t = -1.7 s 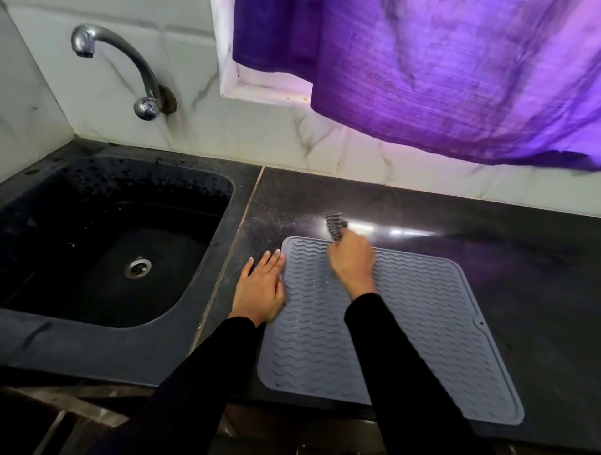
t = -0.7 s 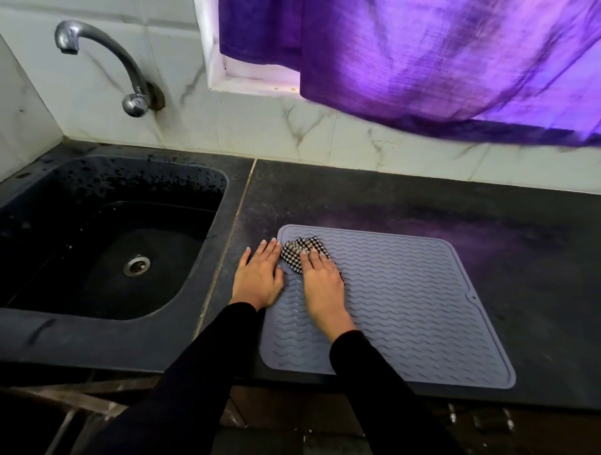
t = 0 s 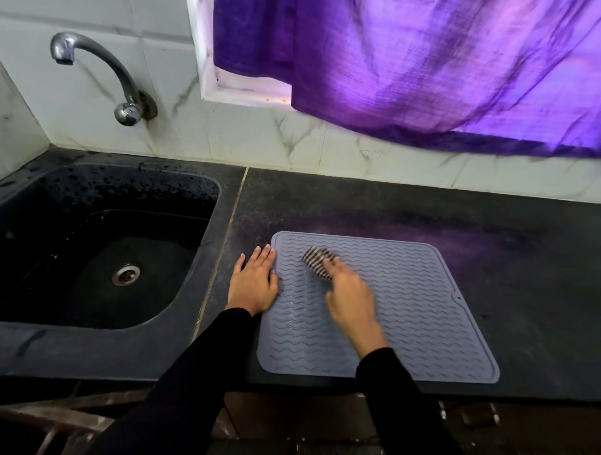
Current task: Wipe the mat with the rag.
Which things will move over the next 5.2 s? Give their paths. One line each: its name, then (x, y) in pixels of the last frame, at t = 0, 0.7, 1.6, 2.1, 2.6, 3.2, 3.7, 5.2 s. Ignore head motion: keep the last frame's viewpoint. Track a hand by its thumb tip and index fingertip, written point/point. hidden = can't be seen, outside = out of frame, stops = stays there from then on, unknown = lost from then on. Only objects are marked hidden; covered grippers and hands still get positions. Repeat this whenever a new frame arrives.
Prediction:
black-and-white checkered rag: (320, 262) (321, 293) (329, 278) (309, 282) (354, 289) (314, 292) (326, 271) (400, 274)
left hand: (272, 271)/(272, 247) (273, 270)/(272, 247) (275, 271)/(273, 249) (278, 282)/(270, 258) (277, 286)/(271, 261) stops
right hand: (331, 287)/(330, 253) (314, 268)/(329, 274) (316, 295)/(327, 274) (312, 305)/(305, 271) (369, 298)/(344, 277) (332, 306)/(306, 284) (338, 288)/(322, 263) (409, 275)/(402, 267)

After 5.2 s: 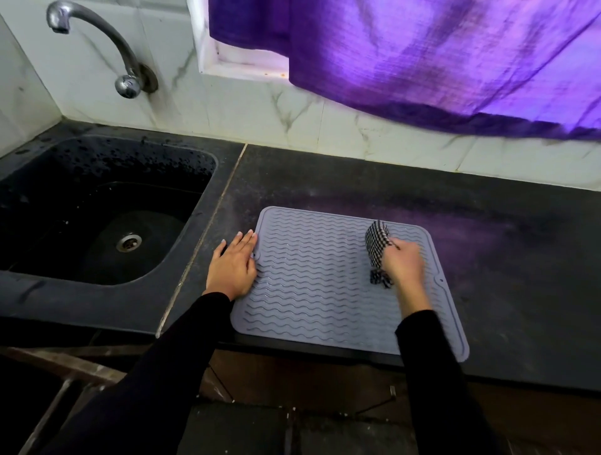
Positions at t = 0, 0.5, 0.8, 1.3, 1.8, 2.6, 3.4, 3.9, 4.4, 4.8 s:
black-and-white checkered rag: (378, 250) (359, 269) (419, 267) (377, 279) (399, 269) (395, 275) (422, 279) (417, 282) (417, 282) (422, 272)
left hand: (252, 256)/(254, 232) (251, 256)/(253, 233) (252, 256)/(254, 233) (252, 256)/(253, 233) (252, 256)/(253, 233) (252, 257)/(253, 234) (345, 274)/(353, 269) (387, 297)/(392, 294) (386, 289)/(385, 292) (285, 240)/(286, 257)
right hand: (386, 251)/(382, 245) (377, 291)/(361, 261) (425, 267)/(428, 257) (397, 305)/(376, 278) (411, 296)/(398, 264) (413, 294)/(397, 267) (439, 302)/(436, 275) (428, 312)/(427, 280) (430, 312)/(427, 281) (433, 295)/(429, 268)

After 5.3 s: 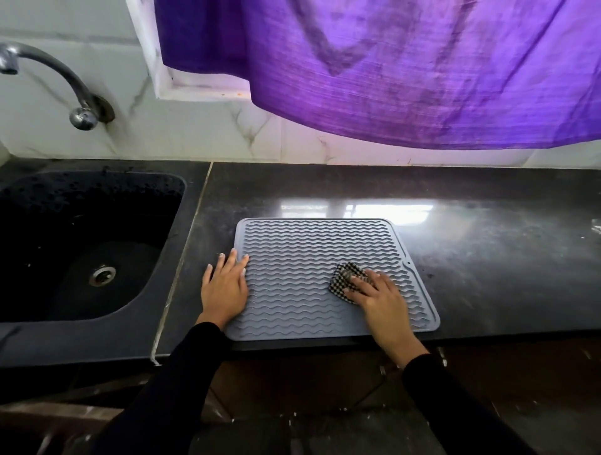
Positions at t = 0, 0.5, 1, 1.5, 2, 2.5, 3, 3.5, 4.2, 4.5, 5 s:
black-and-white checkered rag: (348, 281) (281, 282) (317, 278) (261, 281) (253, 275) (300, 268) (266, 271) (254, 257) (301, 242) (262, 255) (294, 255)
left hand: (242, 271)/(246, 254) (231, 274)/(233, 252) stops
right hand: (360, 301)/(349, 299) (301, 310)/(276, 291) (323, 273)/(311, 264) (269, 300)/(263, 306) (259, 290)/(246, 288) (316, 267)/(298, 260) (276, 291)/(264, 285) (269, 268)/(251, 253) (306, 247)/(299, 230) (276, 281)/(263, 258) (306, 260)/(297, 256)

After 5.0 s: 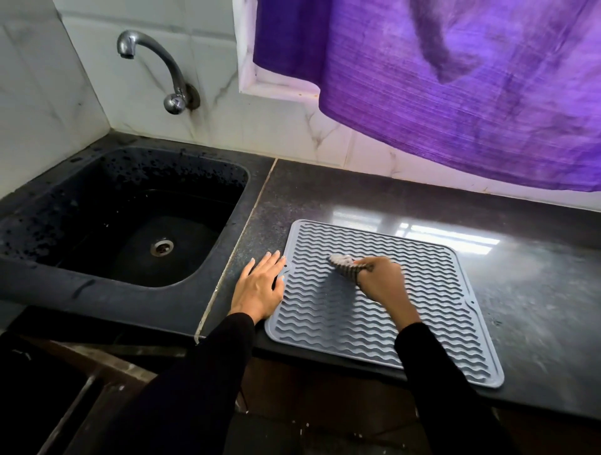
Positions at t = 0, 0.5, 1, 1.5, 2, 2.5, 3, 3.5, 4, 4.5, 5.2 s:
black-and-white checkered rag: (347, 267) (316, 258) (372, 241) (326, 258) (336, 230) (370, 251) (334, 242) (377, 243) (338, 241) (311, 250) (340, 242)
left hand: (279, 273)/(283, 252) (280, 276)/(284, 252) (280, 275)/(284, 253) (281, 275)/(284, 253) (288, 250)/(287, 229) (293, 251)/(294, 232) (293, 254)/(295, 233) (293, 253)/(294, 232) (292, 252)/(294, 233) stops
right hand: (360, 276)/(350, 269) (335, 287)/(320, 263) (367, 254)/(363, 245) (347, 277)/(326, 252) (337, 252)/(328, 232) (381, 264)/(372, 247) (350, 259)/(338, 234) (381, 249)/(372, 244) (331, 249)/(334, 241) (298, 270)/(306, 249) (324, 247)/(336, 233)

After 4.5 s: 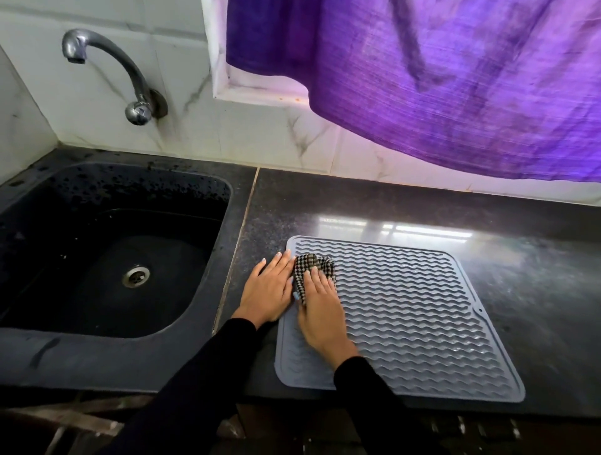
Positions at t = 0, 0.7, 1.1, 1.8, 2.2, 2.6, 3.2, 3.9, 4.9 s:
black-and-white checkered rag: (314, 272) (344, 260) (346, 256) (373, 257) (419, 249) (398, 254) (417, 243) (441, 250) (415, 276)
left hand: (290, 277)/(291, 254) (290, 279)/(292, 252) (290, 279)/(292, 254) (294, 265)/(287, 242) stops
right hand: (303, 296)/(307, 271) (328, 269)/(338, 250) (334, 260)/(331, 252) (349, 267)/(361, 246) (433, 237)/(421, 240) (383, 260)/(389, 248) (410, 246)/(409, 247) (456, 240)/(432, 236) (402, 282)/(404, 272)

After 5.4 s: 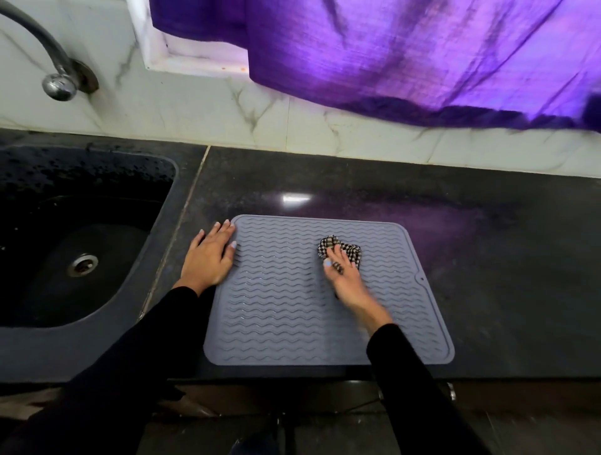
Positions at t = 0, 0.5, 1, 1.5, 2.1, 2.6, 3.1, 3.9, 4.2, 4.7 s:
black-and-white checkered rag: (339, 254) (306, 277) (308, 270) (292, 294) (291, 278) (255, 293) (243, 301) (270, 263) (250, 311) (281, 266)
left hand: (233, 242)/(231, 224) (225, 280)/(218, 255) (224, 281)/(219, 255) (219, 298)/(212, 270) (215, 295)/(213, 271) (213, 297)/(215, 269) (190, 290)/(196, 267) (200, 291)/(203, 272) (200, 290)/(203, 271) (216, 293)/(213, 265)
right hand: (326, 257)/(328, 246) (276, 298)/(299, 266) (292, 274)/(296, 260) (261, 318)/(285, 282) (273, 278)/(282, 262) (223, 325)/(238, 282) (213, 318)/(230, 286) (263, 267)/(262, 259) (221, 348)/(229, 303) (283, 243)/(273, 257)

